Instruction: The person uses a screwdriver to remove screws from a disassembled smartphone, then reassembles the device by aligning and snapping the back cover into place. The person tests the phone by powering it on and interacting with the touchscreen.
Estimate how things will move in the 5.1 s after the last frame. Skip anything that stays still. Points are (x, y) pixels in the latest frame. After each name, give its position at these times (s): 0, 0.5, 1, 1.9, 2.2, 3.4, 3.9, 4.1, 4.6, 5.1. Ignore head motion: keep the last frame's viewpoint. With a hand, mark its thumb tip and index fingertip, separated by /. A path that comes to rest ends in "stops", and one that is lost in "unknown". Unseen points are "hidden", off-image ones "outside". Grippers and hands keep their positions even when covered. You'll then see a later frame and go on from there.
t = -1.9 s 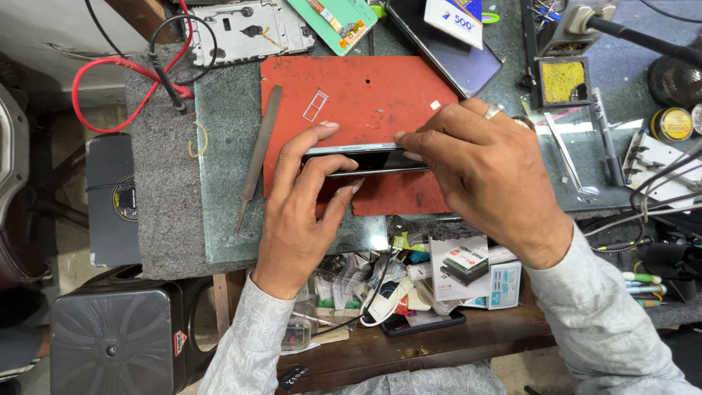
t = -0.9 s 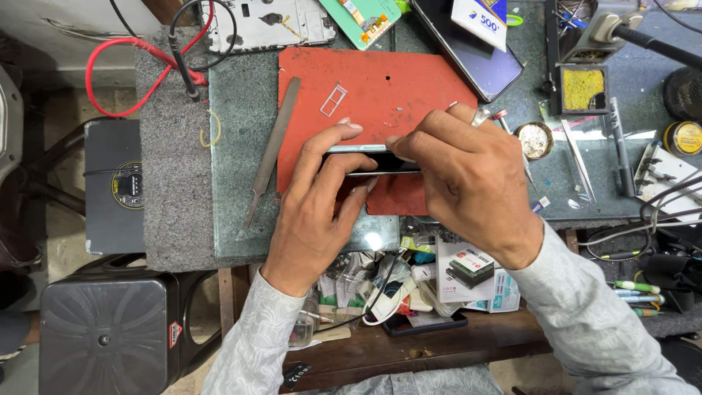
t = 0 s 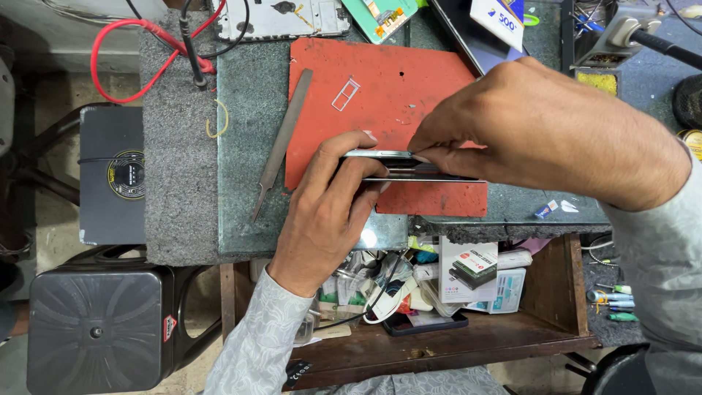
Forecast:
left hand: (377, 186)/(375, 173) (378, 185)/(373, 173) (379, 188)/(375, 173) (372, 187)/(382, 168) (372, 184)/(380, 170) (367, 167)/(335, 113) (363, 162)/(346, 122) (386, 216)/(363, 133) (377, 206)/(354, 108) (369, 176)/(357, 135)
right hand: (440, 165)/(426, 148) (429, 160)/(429, 146) (433, 160)/(428, 148) (439, 166)/(423, 150) (442, 173)/(432, 151) (461, 164)/(476, 121) (467, 152)/(463, 118) (476, 181)/(469, 117) (463, 180)/(475, 111) (463, 172)/(471, 136)

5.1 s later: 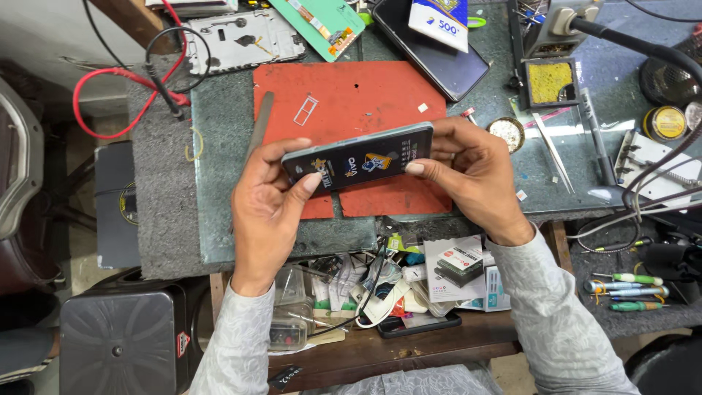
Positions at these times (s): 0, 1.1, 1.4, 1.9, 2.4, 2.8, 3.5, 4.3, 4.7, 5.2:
smartphone with printed screen film: (359, 159) (416, 190) (416, 189) (419, 191) (406, 190) (405, 202) (400, 156) (366, 190) stops
small white SIM card: (422, 108) (422, 108) (422, 108) (422, 108) (422, 108) (422, 108) (422, 108) (422, 108) (423, 111) (428, 130)
left hand: (318, 178)/(303, 142) (408, 206)/(395, 171) (404, 203)/(400, 169) (407, 201)/(402, 176) (400, 202)/(385, 180) (398, 214)/(386, 191) (348, 200)/(321, 166) (357, 246)/(325, 230) (304, 181)/(291, 177) (310, 108)/(291, 98)
right hand: (413, 166)/(416, 131) (430, 197)/(441, 171) (433, 199)/(445, 166) (442, 194)/(445, 171) (440, 186)/(438, 168) (437, 197)/(439, 185) (443, 134)/(467, 81) (434, 88)/(431, 78) (427, 106)/(437, 102) (440, 135)/(448, 117)

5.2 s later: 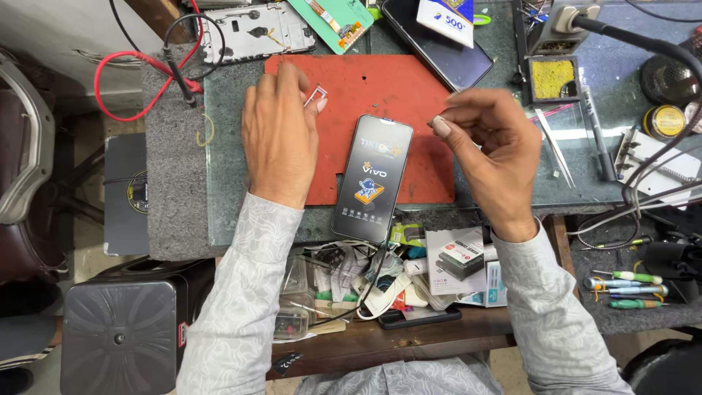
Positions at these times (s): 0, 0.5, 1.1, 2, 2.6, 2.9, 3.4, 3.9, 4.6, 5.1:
smartphone with printed screen film: (372, 179) (372, 179) (372, 179) (372, 179) (372, 179) (372, 179) (372, 179) (372, 179) (393, 161) (389, 161)
silver SIM tray: (316, 99) (369, 129) (391, 155) (390, 157) (407, 160) (408, 158) (409, 157) (407, 170) (475, 138) (447, 146)
small white SIM card: (433, 123) (419, 149) (402, 179) (414, 164) hidden hidden hidden hidden hidden hidden
left hand: (319, 101)/(300, 90) (369, 136)/(363, 134) (390, 165)/(387, 166) (390, 161)/(380, 160) (404, 171)/(396, 168) (404, 169)/(395, 168) (405, 168)/(393, 165) (405, 175)/(397, 171) (412, 183)/(373, 161) (374, 164)/(388, 150)
right hand: (445, 128)/(453, 110) (442, 154)/(440, 145) (414, 182)/(415, 163) (420, 171)/(423, 153) (428, 168)/(427, 157) (430, 169)/(428, 156) (429, 169)/(430, 154) (423, 180)/(421, 165) (469, 143)/(486, 134) (448, 149)/(449, 119)

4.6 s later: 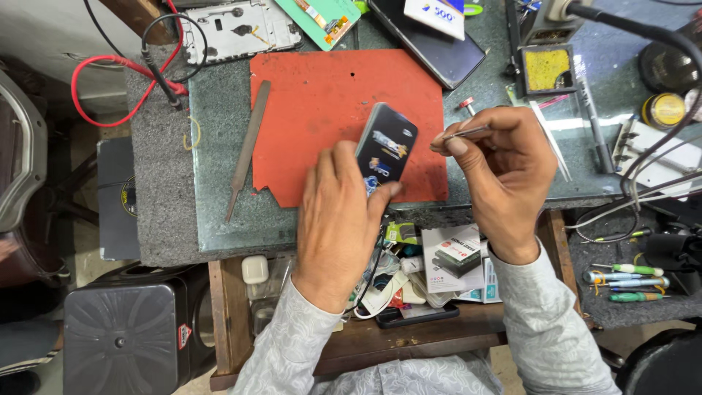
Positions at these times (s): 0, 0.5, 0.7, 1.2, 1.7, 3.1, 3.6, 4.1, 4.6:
smartphone with printed screen film: (378, 159) (372, 161) (362, 164) (319, 130) (328, 165) (375, 225) (372, 225) (347, 217) (340, 208)
silver SIM tray: (461, 134) (430, 143) (416, 140) (437, 137) (414, 152) (409, 176) (402, 176) (420, 172) (382, 203)
left hand: (397, 182)/(357, 160) (355, 164)/(369, 149) (360, 166)/(357, 155) (320, 158)/(298, 110) (335, 182)/(316, 153) (370, 234)/(367, 214) (370, 238)/(367, 220) (349, 224)/(367, 202) (368, 224)/(357, 215)
right hand: (454, 139)/(470, 130) (432, 147)/(431, 117) (422, 147)/(413, 114) (434, 146)/(446, 102) (413, 163)/(414, 118) (410, 190)/(406, 137) (403, 186)/(405, 137) (422, 184)/(419, 135) (388, 214)/(381, 172)

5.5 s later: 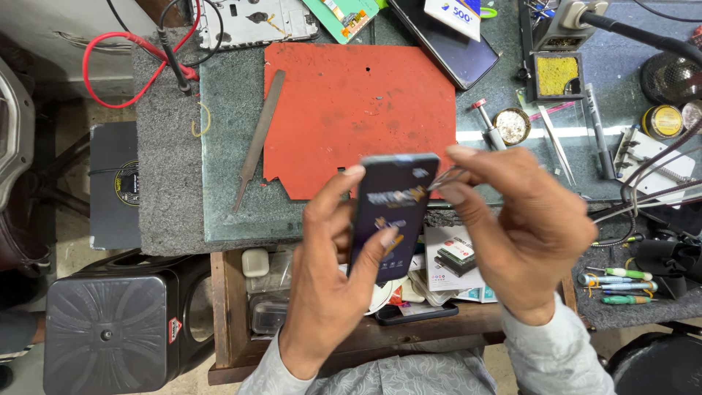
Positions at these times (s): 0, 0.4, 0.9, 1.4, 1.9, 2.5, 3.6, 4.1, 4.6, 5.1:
smartphone with printed screen film: (391, 218) (403, 228) (395, 237) (397, 238) (396, 230) (392, 144) (376, 123) stops
left hand: (389, 235)/(354, 173) (393, 249)/(395, 196) (396, 248)/(389, 199) (397, 251)/(391, 198) (389, 242)/(376, 190) (368, 128)/(377, 114) (344, 118)/(353, 89) stops
right hand: (445, 188)/(460, 148) (439, 194)/(451, 151) (420, 222)/(420, 177) (435, 215)/(430, 195) (431, 225)/(440, 154) (440, 131)/(445, 87) (422, 137)/(411, 109) stops

